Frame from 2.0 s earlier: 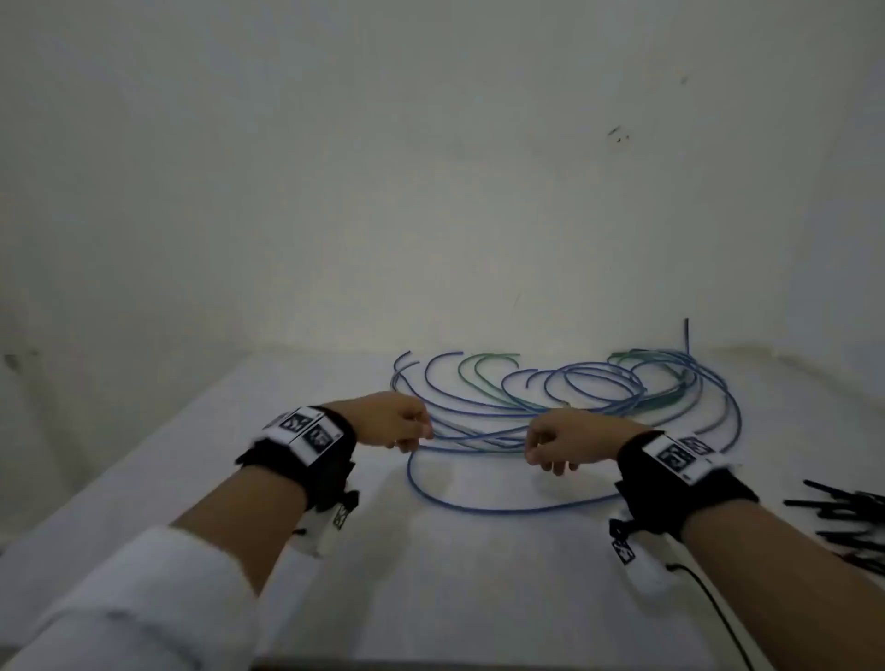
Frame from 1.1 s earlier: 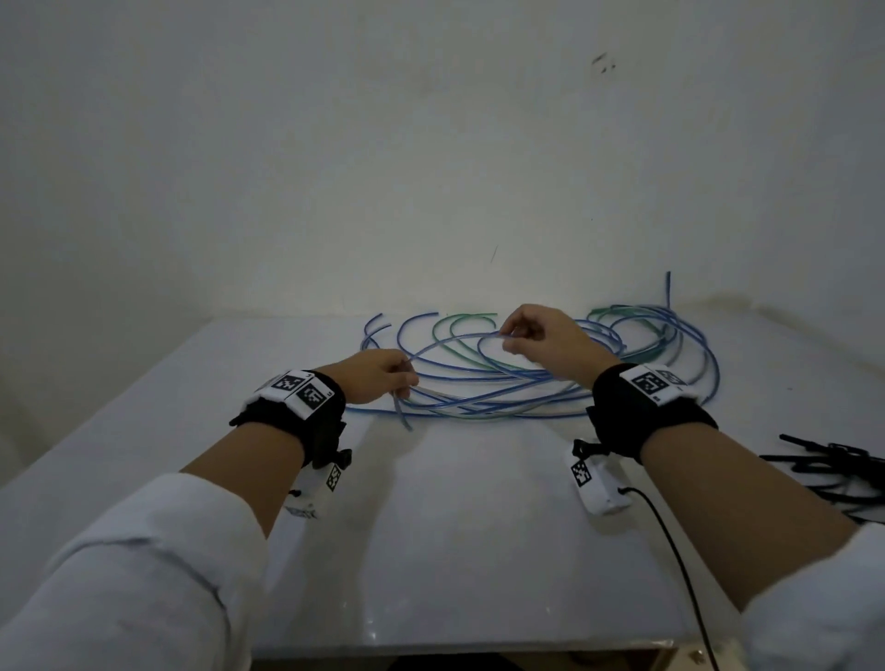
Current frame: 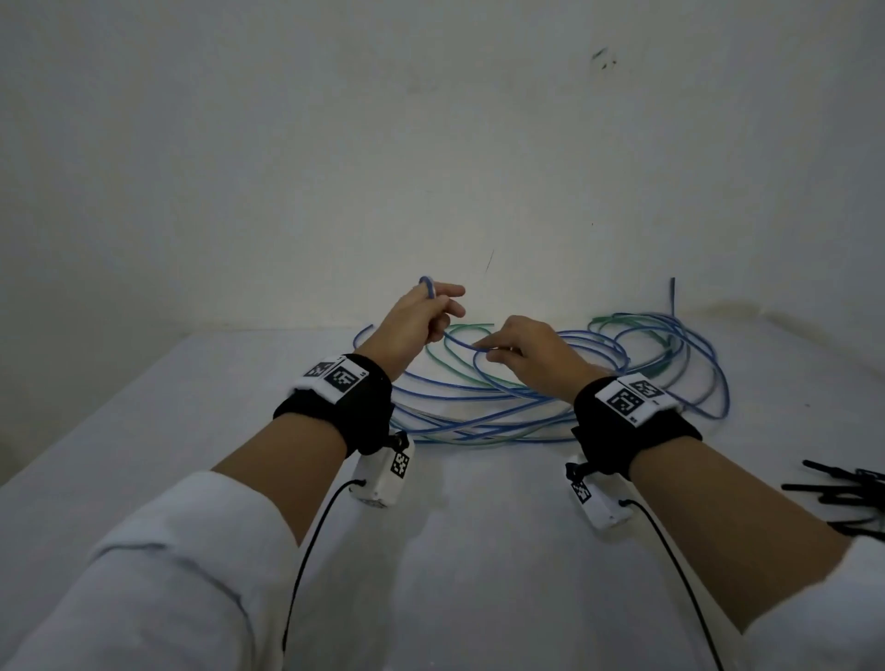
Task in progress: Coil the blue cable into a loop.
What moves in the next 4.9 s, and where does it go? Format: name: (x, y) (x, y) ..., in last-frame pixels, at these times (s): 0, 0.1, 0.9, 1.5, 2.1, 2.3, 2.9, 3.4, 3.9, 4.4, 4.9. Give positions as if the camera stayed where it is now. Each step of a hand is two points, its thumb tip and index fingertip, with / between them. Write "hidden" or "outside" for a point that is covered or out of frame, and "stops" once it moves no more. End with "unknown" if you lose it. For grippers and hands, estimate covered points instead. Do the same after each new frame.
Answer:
blue cable: (467, 344) (458, 345) (455, 339) (455, 315) (447, 329) (449, 348) (452, 344) (448, 345) (441, 336) (436, 346) (423, 321)
left hand: (443, 293)/(462, 292) (447, 308)/(467, 306) (443, 318)/(455, 360) (428, 302)/(437, 323) (428, 290)/(440, 294) (423, 333)/(422, 342) (435, 334)/(441, 350) (435, 338)/(436, 358) (432, 337)/(441, 357) (429, 330)/(442, 350) (404, 301)/(417, 313)
right hand: (487, 351)/(475, 344) (481, 353)/(469, 346) (464, 335)/(455, 337) (492, 335)/(486, 323) (480, 355)/(460, 360) (489, 349)/(486, 353) (483, 340)/(483, 333) (459, 351)/(461, 352) (465, 349)/(471, 351) (504, 341)/(497, 341) (528, 349)/(512, 346)

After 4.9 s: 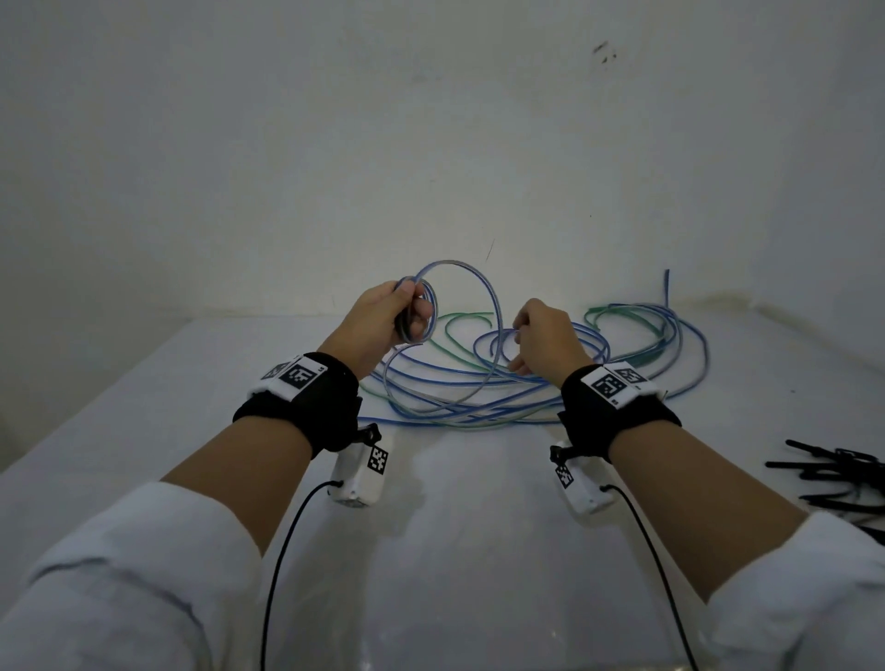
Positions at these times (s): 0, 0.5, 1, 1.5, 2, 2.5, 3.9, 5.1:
blue cable: (429, 304) (422, 293) (430, 297) (435, 304) (446, 318) (441, 329) (434, 302) (436, 329)
left hand: (411, 283)/(424, 295) (412, 269)/(428, 286) (434, 294)/(430, 312) (436, 298)/(429, 316) (447, 319)/(447, 332) (446, 310)/(451, 335) (435, 303)/(431, 315) (430, 308)/(435, 333)
right hand: (529, 332)/(513, 330) (514, 336)/(507, 333) (470, 331)/(465, 328) (464, 318)/(467, 318) (461, 317)/(465, 319) (463, 308)/(460, 304) (472, 345)/(464, 343) (465, 317)/(463, 312)

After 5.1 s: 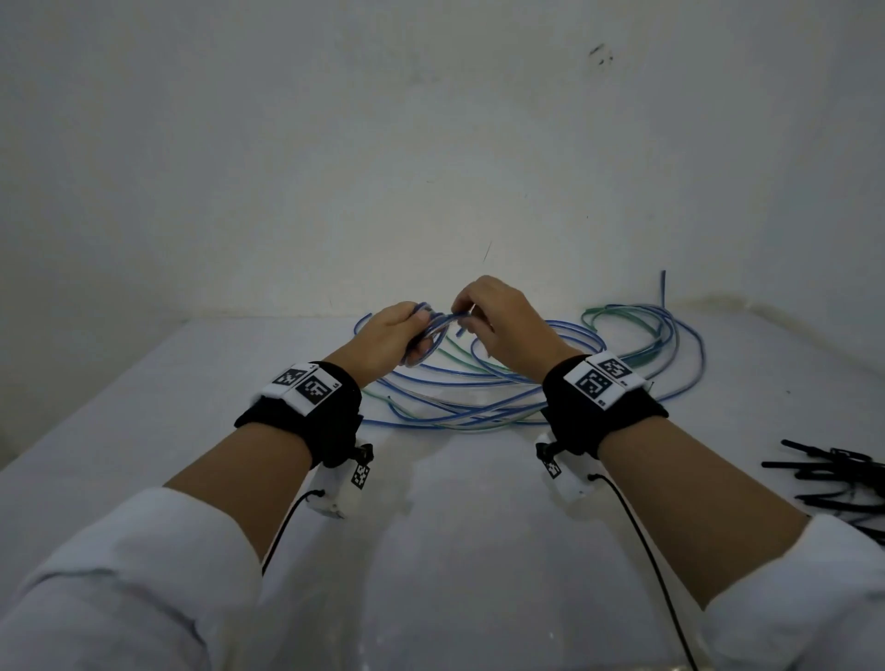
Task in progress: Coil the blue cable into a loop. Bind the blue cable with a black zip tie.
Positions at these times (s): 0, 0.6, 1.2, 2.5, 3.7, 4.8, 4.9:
blue cable: (433, 329) (447, 338) (495, 333) (676, 360) (678, 374) (482, 335) (471, 333)
black zip tie: hidden hidden hidden hidden (826, 452) (530, 283) (518, 281)
left hand: (427, 309)/(432, 334) (444, 305)/(457, 330) (484, 300)/(498, 328) (667, 321)/(670, 346) (668, 336)/(669, 360) (469, 299)/(473, 321) (457, 298)/(462, 321)
right hand: (462, 318)/(459, 312) (484, 318)/(462, 305) (513, 317)/(494, 301) (837, 446)/(836, 440) (827, 454)/(830, 448) (524, 322)/(523, 306) (510, 312)/(511, 309)

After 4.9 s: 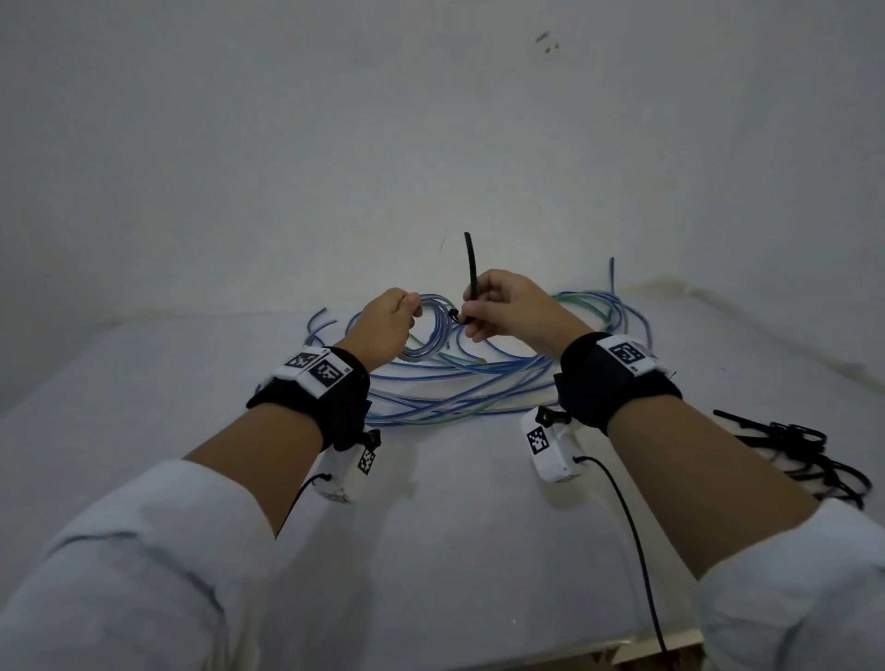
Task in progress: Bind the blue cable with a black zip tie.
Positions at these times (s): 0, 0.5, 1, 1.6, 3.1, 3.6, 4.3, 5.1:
blue cable: (427, 327) (409, 343) (411, 342) (396, 344) (373, 331) (366, 328) (379, 357) (233, 343)
black zip tie: (472, 273) (435, 280) (440, 296) (426, 296) (385, 306) (380, 302) (406, 302) (235, 272)
left hand: (412, 292)/(418, 315) (396, 302)/(406, 325) (393, 297)/(404, 322) (386, 301)/(399, 315) (369, 295)/(376, 291) (367, 299)/(376, 292) (382, 308)/(396, 311) (230, 288)/(241, 298)
right hand: (465, 305)/(466, 301) (428, 303)/(427, 301) (430, 313)/(425, 308) (428, 288)/(420, 284) (395, 297)/(395, 312) (385, 281)/(380, 284) (422, 279)/(426, 276) (256, 291)/(255, 315)

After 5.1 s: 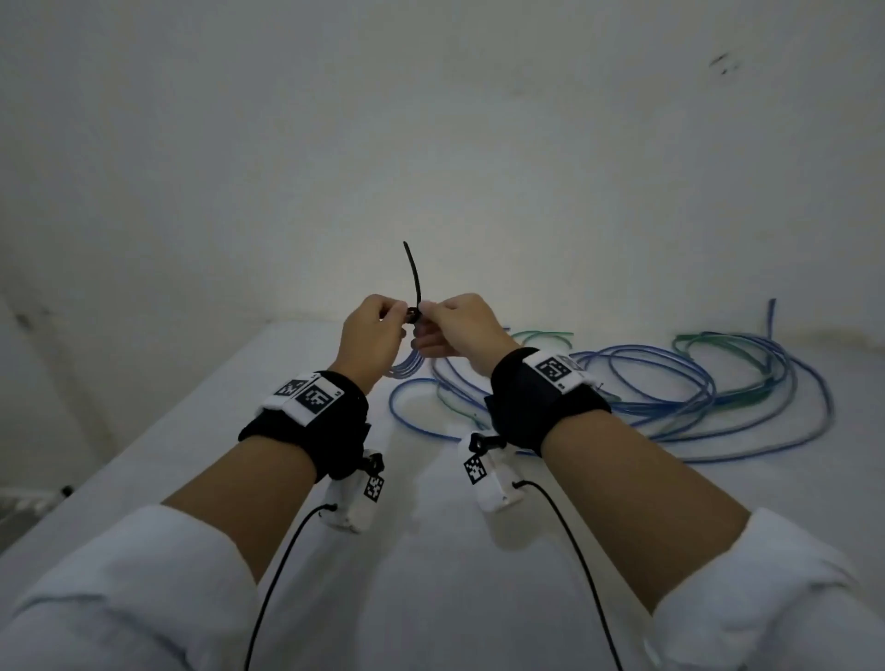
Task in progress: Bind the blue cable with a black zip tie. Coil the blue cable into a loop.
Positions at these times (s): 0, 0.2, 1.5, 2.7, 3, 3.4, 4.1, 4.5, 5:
blue cable: (405, 354) (351, 350) (260, 401) stops
black zip tie: (416, 288) (362, 288) hidden (311, 374) stops
blue cable: hidden hidden hidden (564, 361) (588, 324) (579, 318) (572, 369) (569, 367) (576, 363)
left hand: (398, 301)/(404, 311) (338, 313)/(360, 315) (305, 340)/(306, 336) (514, 382)/(512, 390) (536, 351)/(544, 352) (554, 314)/(563, 313) (549, 353)/(553, 361) (557, 359)/(557, 365) (562, 356)/(562, 379)
right hand: (421, 306)/(416, 328) (354, 320)/(363, 335) (339, 358)/(341, 365) (624, 368)/(618, 372) (643, 343)/(636, 345) (599, 371)/(595, 364) (604, 371)/(601, 366) (610, 371)/(592, 372) (602, 355)/(592, 358)

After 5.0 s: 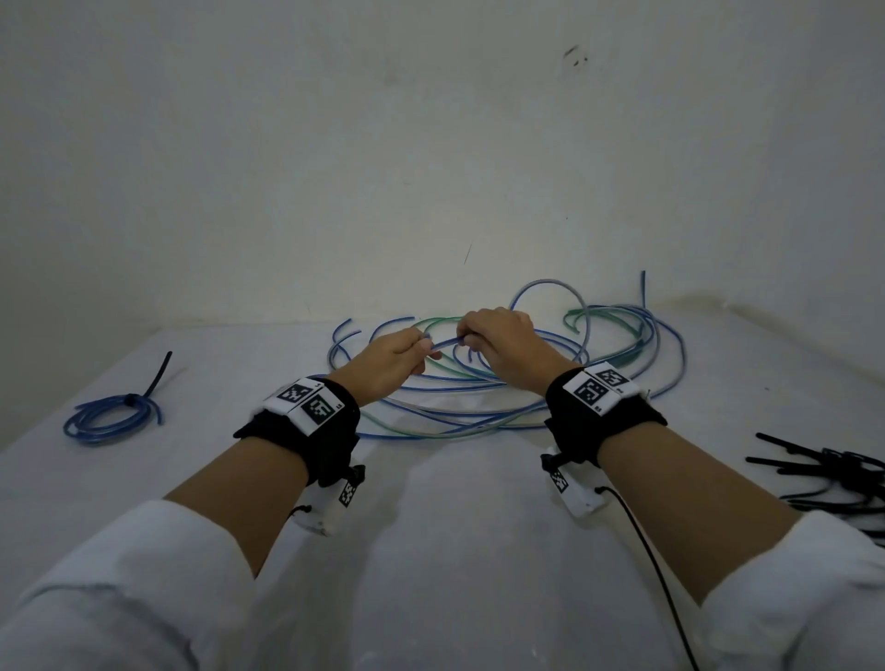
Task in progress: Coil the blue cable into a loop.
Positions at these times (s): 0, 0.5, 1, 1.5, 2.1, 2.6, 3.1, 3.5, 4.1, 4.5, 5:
blue cable: (445, 343) (437, 332) (431, 325) (433, 317) (436, 341) (437, 344) (433, 343) (430, 348) (422, 336) (420, 304) (425, 342)
left hand: (429, 338)/(434, 360) (412, 322)/(427, 346) (403, 308)/(413, 325) (415, 297)/(429, 307) (425, 318)/(433, 331) (427, 334)/(433, 346) (416, 326)/(426, 346) (417, 315)/(441, 344) (406, 308)/(418, 324) (407, 285)/(427, 292) (418, 333)/(418, 345)
right hand: (469, 333)/(463, 337) (493, 343)/(473, 348) (497, 339)/(494, 332) (461, 348)/(453, 358) (449, 345)/(452, 352) (450, 356)/(458, 366) (456, 340)/(457, 333) (460, 330)/(455, 332) (486, 335)/(481, 339) (471, 346)/(466, 359) (462, 341)/(459, 335)

